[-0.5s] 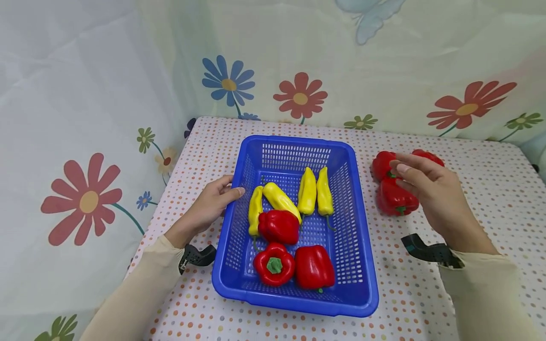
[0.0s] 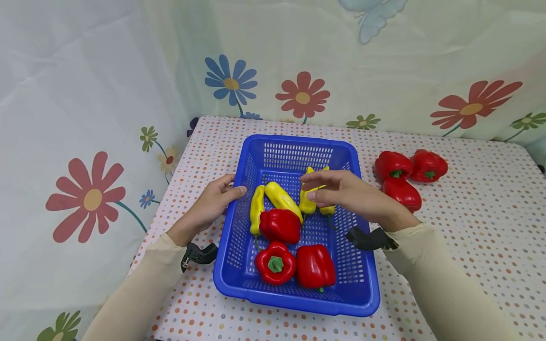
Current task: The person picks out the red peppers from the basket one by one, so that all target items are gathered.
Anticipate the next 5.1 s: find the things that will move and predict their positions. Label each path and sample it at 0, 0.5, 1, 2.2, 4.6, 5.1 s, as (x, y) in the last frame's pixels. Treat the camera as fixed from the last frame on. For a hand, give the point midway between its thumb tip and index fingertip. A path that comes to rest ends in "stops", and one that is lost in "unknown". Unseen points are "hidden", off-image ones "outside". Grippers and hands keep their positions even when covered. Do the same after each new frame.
red bell pepper: (281, 226) (281, 226) (277, 226) (304, 195) hidden hidden
right hand: (318, 190) (293, 214) (287, 226) (317, 188) unknown

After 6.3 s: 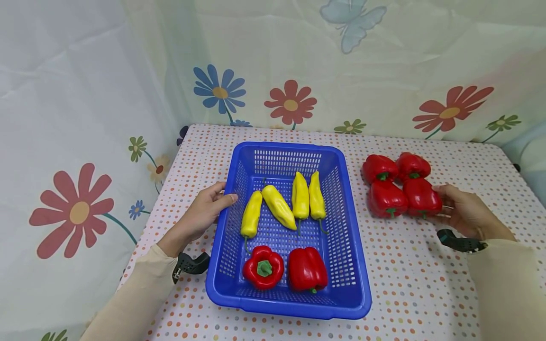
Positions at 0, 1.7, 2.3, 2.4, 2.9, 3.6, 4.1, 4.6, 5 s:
right hand: (440, 189) (443, 190) (442, 187) (448, 185) (412, 158) (312, 233) (306, 253) (307, 263) (310, 264)

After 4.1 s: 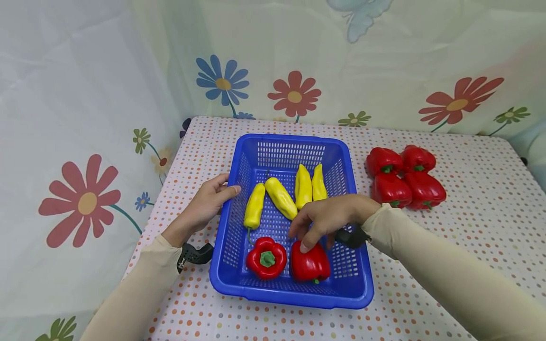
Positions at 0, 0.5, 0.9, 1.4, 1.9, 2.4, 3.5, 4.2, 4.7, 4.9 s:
red bell pepper: (310, 261) (310, 264) (309, 265) (309, 264) (314, 246) (327, 235) (360, 219) (381, 216) (389, 217) (391, 219)
right hand: (308, 245) (310, 255) (312, 256) (313, 253) (319, 236) (336, 222) (373, 201) (396, 199) (405, 201) (408, 205)

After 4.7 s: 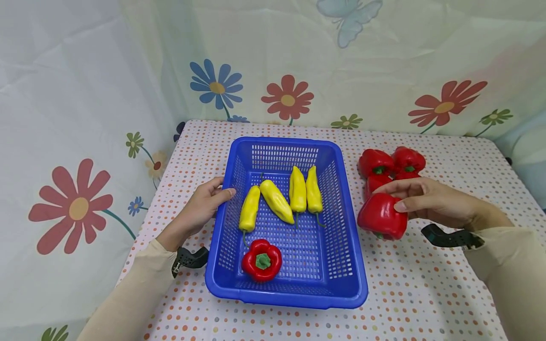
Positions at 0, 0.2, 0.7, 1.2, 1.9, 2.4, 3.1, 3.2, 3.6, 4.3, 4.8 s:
red bell pepper: (382, 217) (384, 219) (387, 226) (392, 232) (392, 233) (391, 231) stops
right hand: (397, 200) (400, 205) (403, 213) (407, 219) (405, 221) (404, 218) stops

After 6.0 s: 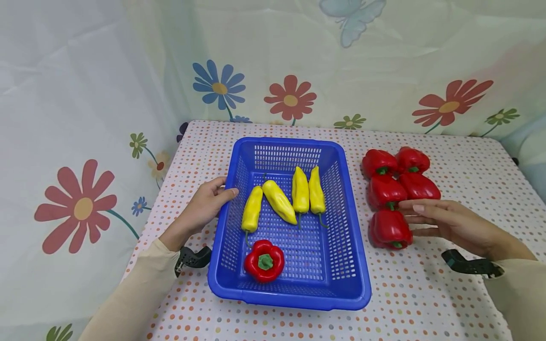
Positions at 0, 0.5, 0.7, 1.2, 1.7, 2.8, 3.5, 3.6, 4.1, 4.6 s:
red bell pepper: (264, 261) (264, 261) (264, 261) (264, 261) (264, 261) (266, 265) (271, 252) (273, 247) (290, 229) (304, 218)
right hand: (417, 208) (400, 196) (374, 195) (307, 214) (285, 227) (267, 249) (276, 240) (279, 236) (298, 218) (315, 207)

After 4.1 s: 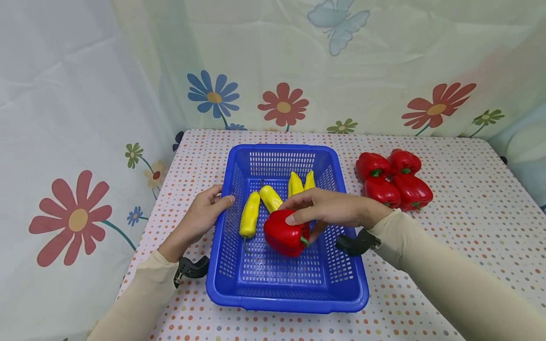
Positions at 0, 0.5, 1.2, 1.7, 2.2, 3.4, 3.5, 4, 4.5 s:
red bell pepper: (287, 233) (300, 221) (321, 211) (333, 206) (343, 204) (391, 202) (396, 202) (420, 210) (429, 217)
right hand: (294, 221) (311, 209) (335, 196) (348, 193) (362, 189) (416, 190) (421, 191) (443, 199) (451, 209)

